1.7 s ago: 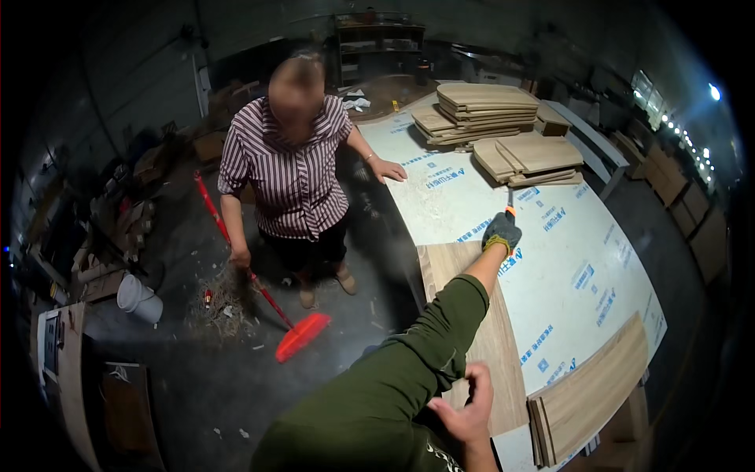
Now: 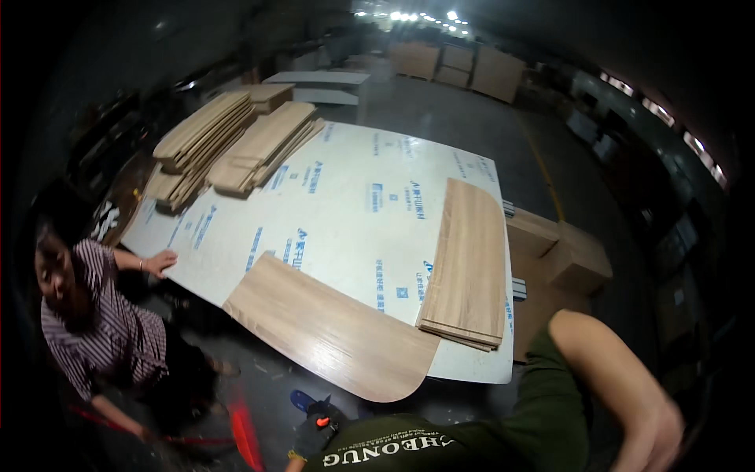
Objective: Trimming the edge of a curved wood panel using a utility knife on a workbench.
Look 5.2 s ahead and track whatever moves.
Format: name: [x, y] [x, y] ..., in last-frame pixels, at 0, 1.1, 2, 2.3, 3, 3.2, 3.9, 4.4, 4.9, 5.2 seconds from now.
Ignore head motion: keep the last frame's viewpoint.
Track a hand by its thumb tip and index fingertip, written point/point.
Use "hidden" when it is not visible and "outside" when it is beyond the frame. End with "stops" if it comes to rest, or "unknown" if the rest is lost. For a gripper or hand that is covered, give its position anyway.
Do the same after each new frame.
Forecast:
orange utility knife: [323, 420] [230, 347] hidden outside hidden hidden [311, 418] [288, 413] [295, 446] [298, 432]
left hand: [334, 424]/[328, 417] [231, 354]/[230, 348] unknown

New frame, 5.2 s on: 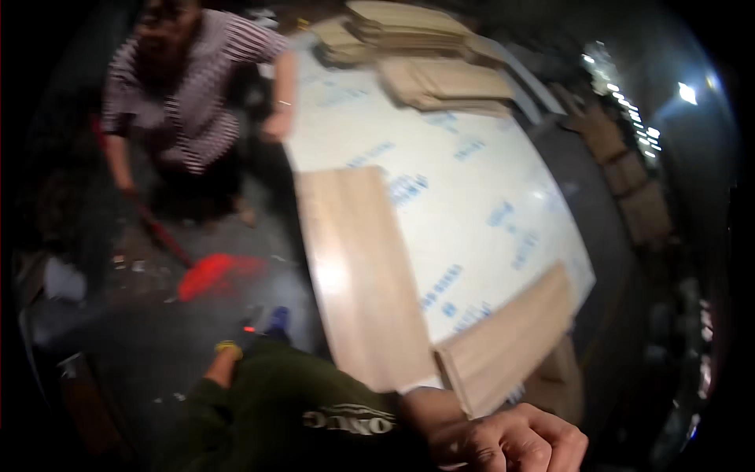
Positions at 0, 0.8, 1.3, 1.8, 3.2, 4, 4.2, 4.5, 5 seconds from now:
orange utility knife: [250, 328] [222, 332] [229, 288] [250, 259] [275, 229] [274, 212] [274, 212] [273, 214] [261, 209]
curved wood-grain panel: [363, 277] [363, 277] [363, 277] [363, 277] [344, 247] stops
left hand: [252, 339]/[242, 328] [200, 266]/[196, 257] [233, 292]/[233, 287] [257, 263]/[252, 252] [283, 232]/[283, 216] [283, 216]/[283, 200] [282, 215]/[281, 200] [280, 217]/[278, 201] [269, 207]/[266, 199]
right hand: [574, 471]/outside [165, 402]/[141, 364] [327, 319]/[346, 295] [297, 240]/[297, 207] [313, 183]/[318, 173] stops

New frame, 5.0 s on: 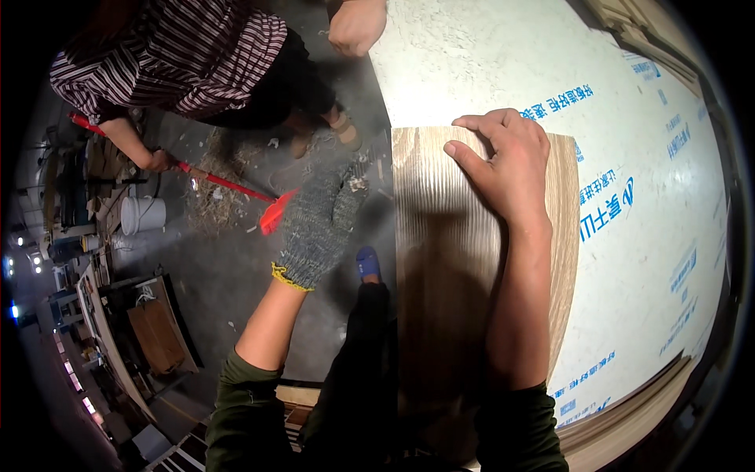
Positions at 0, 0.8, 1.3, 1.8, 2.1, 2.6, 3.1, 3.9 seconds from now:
orange utility knife: [336, 189] [354, 133] [374, 146] [354, 163] [361, 164] [369, 202] [352, 189] hidden
curved wood-grain panel: [480, 267] [477, 279] [476, 265] [451, 267] [452, 265] [460, 255] [462, 278] [462, 294]
left hand: [353, 186]/[349, 166] [359, 152]/[364, 134] [391, 146]/[394, 123] [368, 167]/[370, 139] [370, 164]/[374, 137] [386, 215]/[388, 189] [379, 204]/[387, 165] [331, 357]/[353, 338]
right hand: [454, 148]/[466, 127] [460, 145]/[468, 127] [466, 147]/[473, 132] [440, 159]/[446, 144] [442, 157]/[447, 141] [443, 154]/[446, 145] [439, 152]/[442, 141] [399, 194]/[399, 154]

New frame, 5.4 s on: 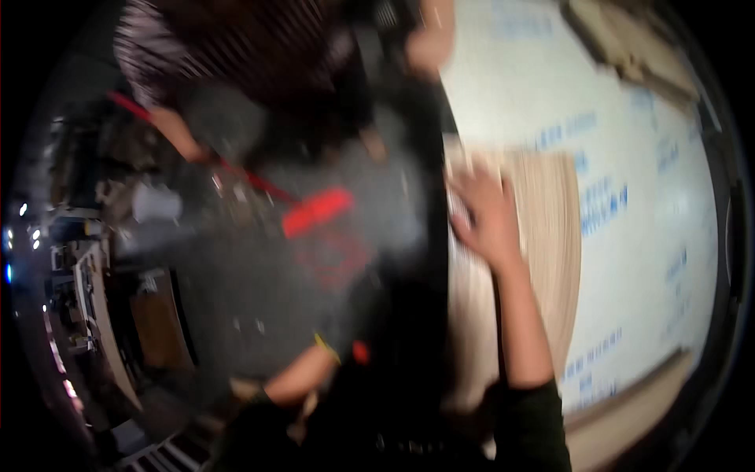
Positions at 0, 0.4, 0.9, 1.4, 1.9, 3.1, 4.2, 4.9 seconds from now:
orange utility knife: [360, 345] [367, 286] [423, 244] [420, 241] [418, 225] [421, 198] [417, 173] [408, 167]
left hand: [380, 310]/[390, 297] [378, 285]/[378, 267] [420, 259]/[431, 224] [417, 255]/[428, 223] [420, 235]/[431, 206] [424, 209]/[424, 189] [426, 181]/[425, 159] [417, 164]/[414, 157]
right hand: [458, 218]/[453, 184] [571, 214]/[610, 129] [501, 160]/[505, 152] stops

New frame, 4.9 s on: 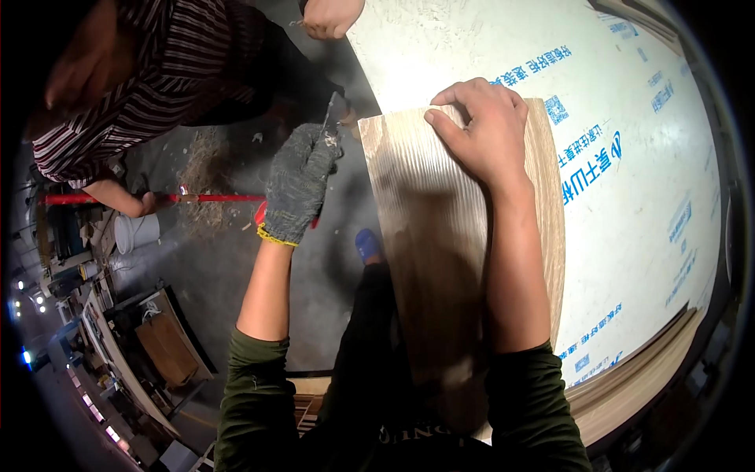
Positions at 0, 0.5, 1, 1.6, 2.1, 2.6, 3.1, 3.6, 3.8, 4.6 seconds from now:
orange utility knife: [323, 147] [333, 248] [343, 219] [327, 166] hidden hidden hidden [352, 209] [336, 190] [345, 242]
curved wood-grain panel: [472, 245] [468, 244] [471, 245] [486, 221] [488, 229] [480, 245] stops
left hand: [330, 142]/[330, 133] [359, 264]/[370, 254] [371, 216]/[395, 190] [377, 161]/[381, 131] [371, 295]/[382, 284] [345, 134]/[346, 110] [364, 292]/[376, 275] [378, 213]/[393, 187] [355, 200]/[369, 167] [373, 263]/[393, 230]
right hand: [434, 115]/[443, 105] [432, 111]/[440, 103] [435, 112]/[445, 104] [452, 106]/[456, 100] [393, 174]/[387, 109] [405, 111]/[412, 109] [435, 97]/[436, 98] [444, 100]/[447, 103] [443, 97]/[446, 99] [447, 93]/[452, 97]

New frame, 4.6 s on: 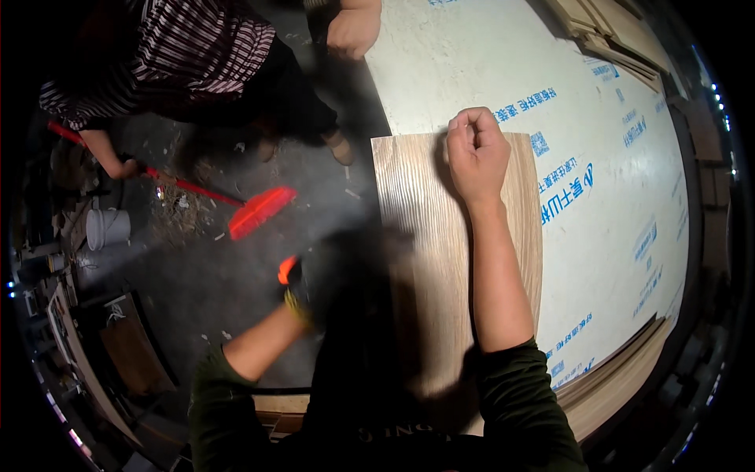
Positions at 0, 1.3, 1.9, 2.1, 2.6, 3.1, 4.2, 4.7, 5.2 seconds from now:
orange utility knife: [344, 253] [308, 297] [314, 285] [302, 290] [350, 154] [371, 291] [367, 235] [379, 175] [432, 166]
curved wood-grain panel: [454, 262] [454, 262] [479, 278] [478, 271] [460, 268] [467, 269] [463, 274] [467, 289] [473, 309]
left hand: [369, 274]/[391, 244] [317, 262]/[330, 261] [324, 258]/[334, 250] [309, 258]/[322, 256] [364, 156]/[379, 132] [401, 289]/[407, 277] [388, 221]/[368, 225] [383, 178]/[402, 159] [439, 169]/[464, 150]
right hand: [452, 127]/[456, 130] [395, 265]/[402, 210] [375, 161]/[387, 135] [373, 142]/[386, 134] [490, 286]/[522, 263] [501, 340]/[534, 325] [501, 343]/[535, 329] [455, 418]/[465, 428] [435, 435]/[422, 425]

